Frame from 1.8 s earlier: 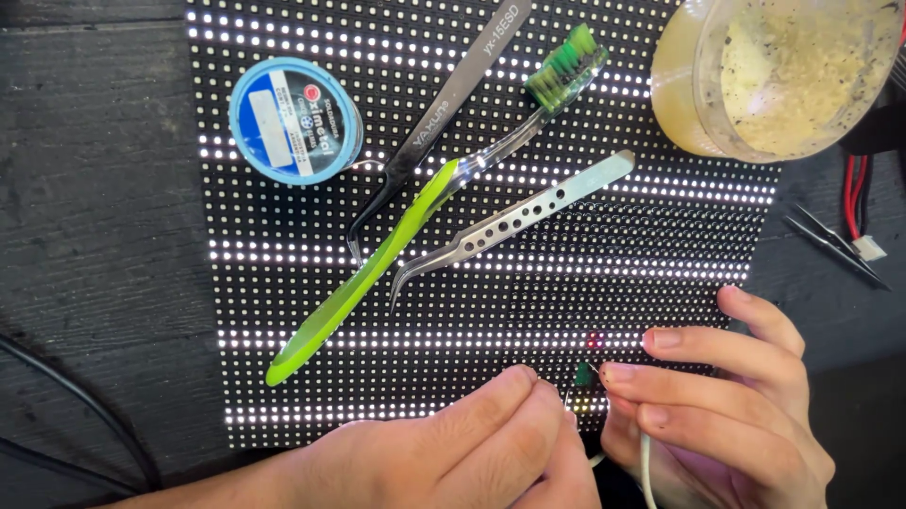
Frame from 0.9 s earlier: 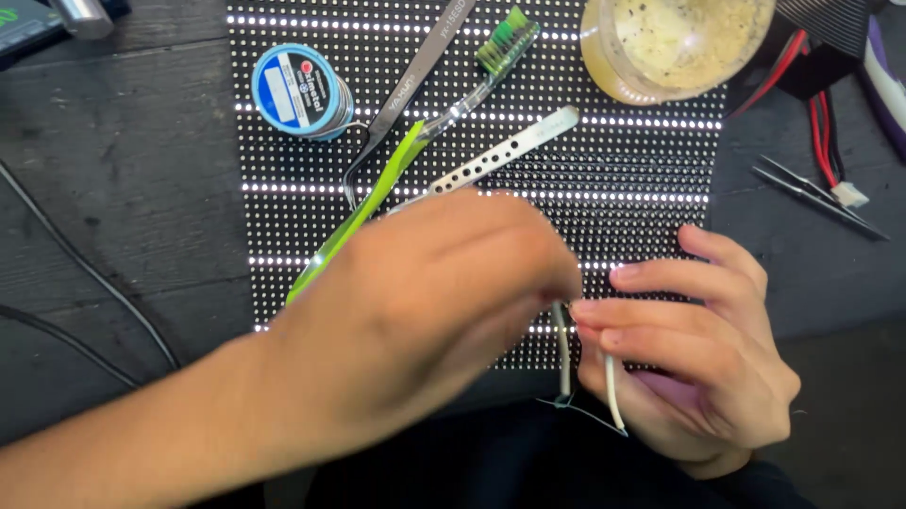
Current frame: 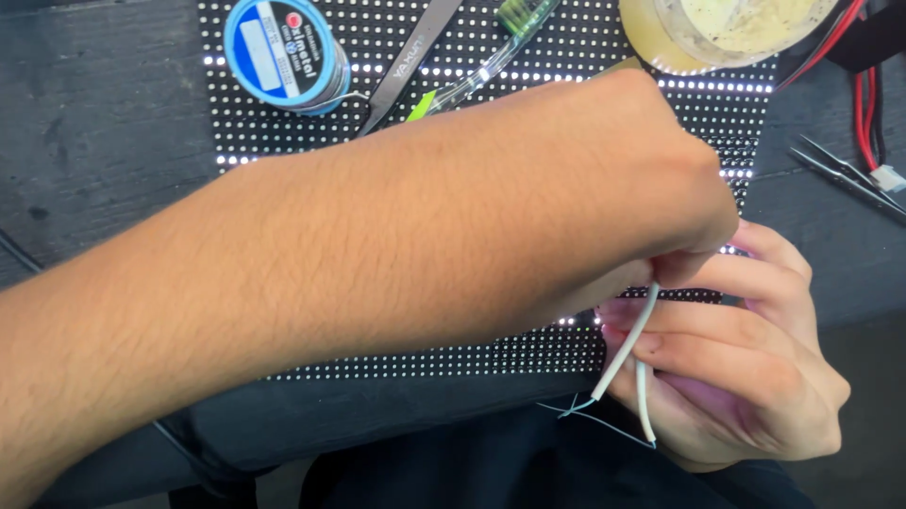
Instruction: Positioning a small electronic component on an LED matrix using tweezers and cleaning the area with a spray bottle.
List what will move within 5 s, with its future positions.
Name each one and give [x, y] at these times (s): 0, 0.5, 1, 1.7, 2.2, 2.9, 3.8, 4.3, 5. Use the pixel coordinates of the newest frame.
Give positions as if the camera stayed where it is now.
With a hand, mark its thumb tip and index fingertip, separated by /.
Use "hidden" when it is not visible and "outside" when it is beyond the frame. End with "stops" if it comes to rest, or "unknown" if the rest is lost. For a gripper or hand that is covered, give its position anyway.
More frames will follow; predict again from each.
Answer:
thin jumper wire with white sleeved ends: [617, 403] [618, 392] [608, 385] [604, 378] stops
left hand: [586, 253]/[571, 284] [593, 250]/[583, 271] [604, 311]/[584, 303] [594, 294]/[582, 291] [593, 287]/[592, 292] [609, 278]/[595, 280] [607, 295]/[587, 280] [606, 293]/[590, 305] [607, 307]/[576, 312]
right hand: [601, 332]/[647, 343] [601, 324]/[649, 337] [607, 316]/[650, 331] [608, 326]/[651, 329] [608, 311]/[649, 328] [607, 339]/[650, 331] [604, 336]/[649, 335] [606, 313]/[647, 332] [604, 324]/[646, 333]

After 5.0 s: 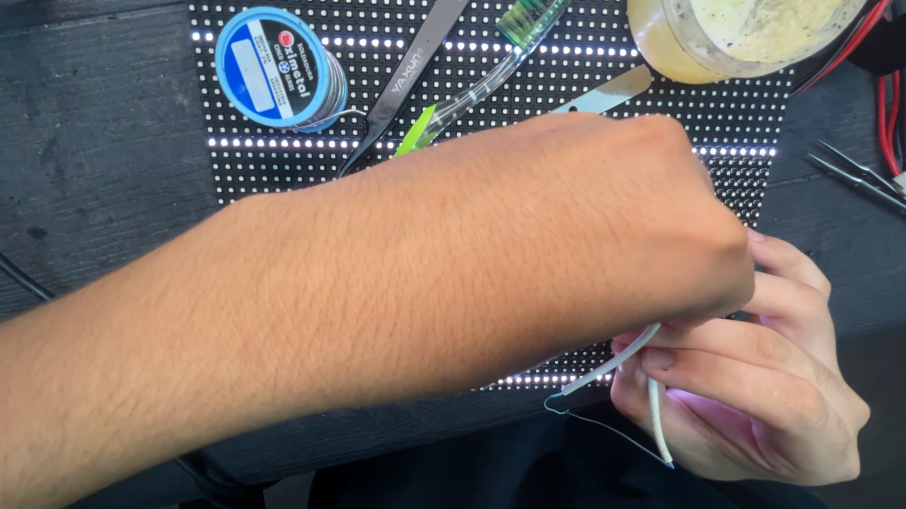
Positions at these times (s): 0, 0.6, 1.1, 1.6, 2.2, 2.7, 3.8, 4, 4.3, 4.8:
thin jumper wire with white sleeved ends: [613, 414] [613, 413] [615, 415] [617, 417] [618, 418] [620, 421] [624, 428] stops
left hand: [620, 332]/[587, 339] [626, 310]/[596, 313] [611, 322]/[591, 324] [633, 322]/[612, 314] [613, 276]/[626, 307] [615, 304]/[599, 321] [629, 336]/[624, 316] [616, 281]/[616, 319] [611, 281]/[614, 321] [614, 287]/[605, 319]

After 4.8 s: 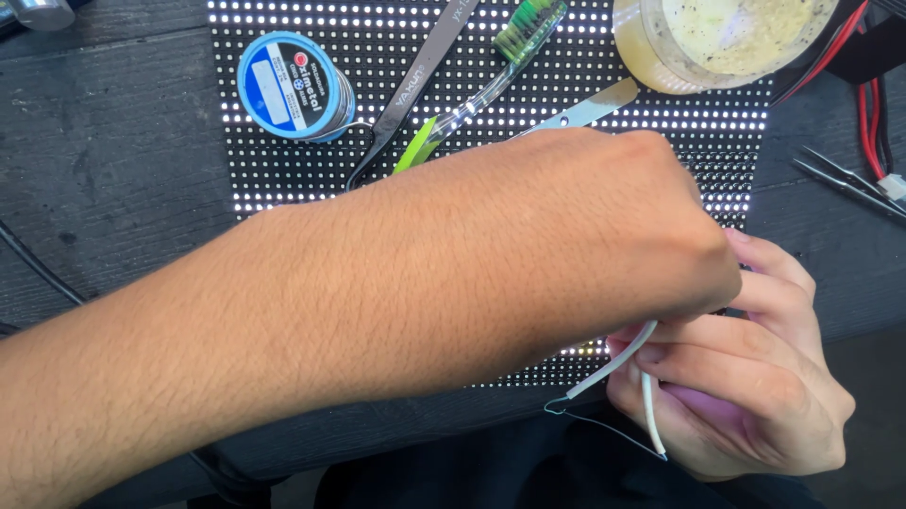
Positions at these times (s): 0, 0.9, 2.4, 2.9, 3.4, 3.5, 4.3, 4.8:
silver perforated curved tweezers: [578, 113] [578, 113] [578, 113] [578, 113] [578, 113] [578, 113] [512, 252] [497, 406]
thin jumper wire with white sleeved ends: [609, 414] [608, 416] [674, 460] [634, 419] [788, 236] [785, 286] [733, 162] [733, 162]
right hand: [611, 330]/[653, 354] [613, 322]/[657, 358] outside outside outside outside outside/[880, 406] [741, 453]/[788, 236]

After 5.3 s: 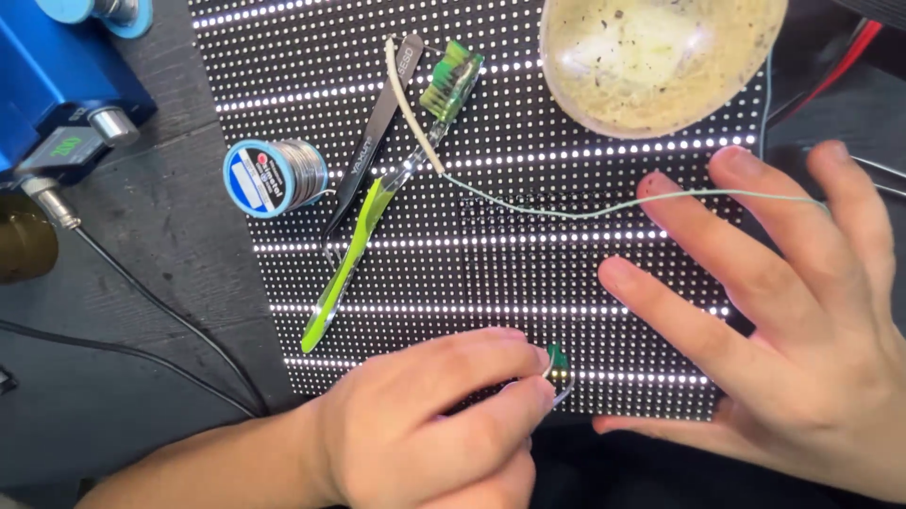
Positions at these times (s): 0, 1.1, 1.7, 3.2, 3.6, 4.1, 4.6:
silver perforated curved tweezers: [510, 389] [521, 367] [523, 360] [525, 350] stops
left hand: [527, 449]/[529, 411] [560, 395]/[558, 352] [552, 386]/[557, 346] [540, 401]/[535, 349] [539, 402]/[538, 349] stops
right hand: [604, 439]/[612, 264] [624, 396]/[617, 247] [612, 398]/[615, 248] [598, 395]/[605, 258] [596, 397]/[604, 255] [599, 396]/[605, 257] [602, 393]/[606, 255]

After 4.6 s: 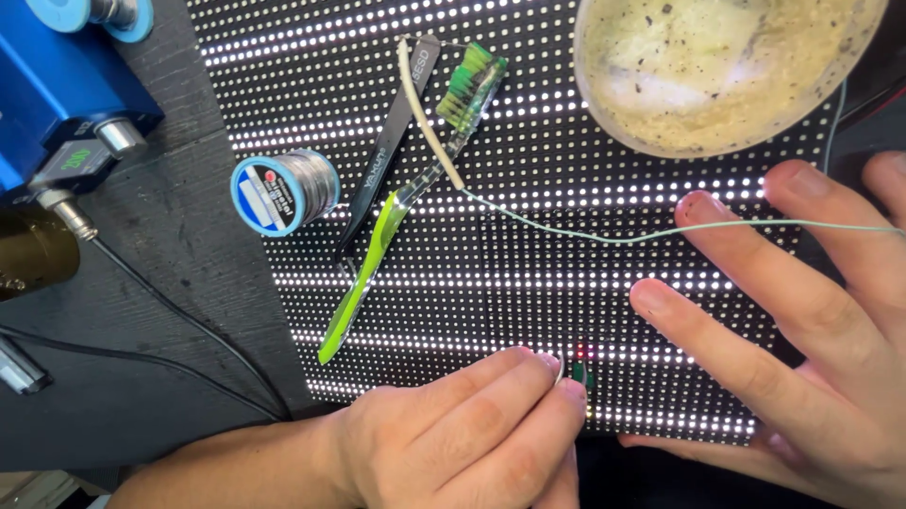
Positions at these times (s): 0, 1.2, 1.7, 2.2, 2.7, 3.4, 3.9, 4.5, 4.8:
silver perforated curved tweezers: [552, 383] [556, 385] [555, 385] [555, 389] [555, 388] [537, 411] [604, 493] [537, 441] [549, 411]
left hand: [576, 466]/[574, 397] [576, 471]/[570, 397] [578, 481]/[575, 401] [577, 480]/[573, 403] [577, 477]/[572, 403] [565, 494]/[562, 420] [595, 508]/[614, 475] [531, 450]/[524, 432] [543, 428]/[532, 409]
right hand: [641, 448]/[649, 288] [636, 443]/[649, 286] [636, 450]/[650, 287] [642, 443]/[653, 287] [637, 439]/[652, 289] [625, 445]/[647, 286] outside/[618, 437] [640, 479]/[656, 421] [629, 468]/[644, 393]

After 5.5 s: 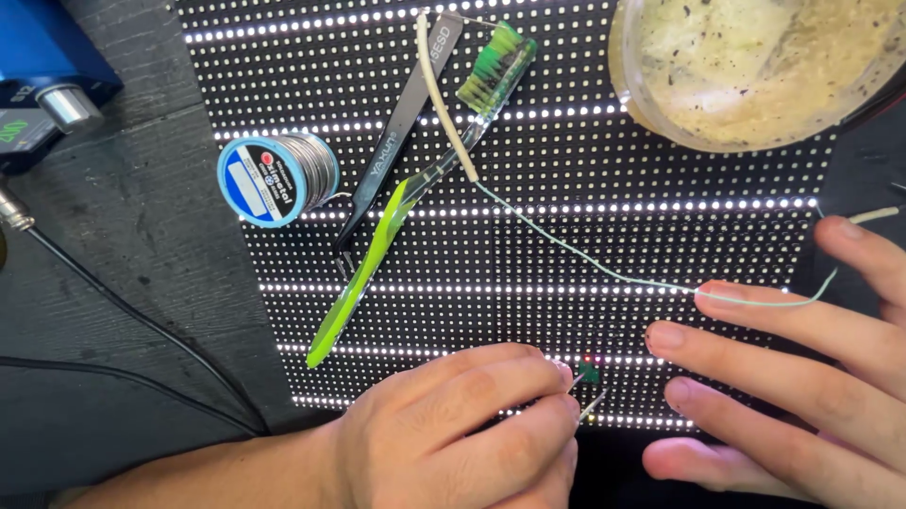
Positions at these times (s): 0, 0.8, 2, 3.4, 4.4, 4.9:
silver perforated curved tweezers: [578, 410] hidden outside stops
green and clear toothbrush: [401, 198] [401, 198] [405, 213] [452, 307] [450, 291] [453, 307]
left hand: [577, 434]/[567, 417] outside outside outside outside outside
right hand: [650, 459]/[672, 395] outside unknown

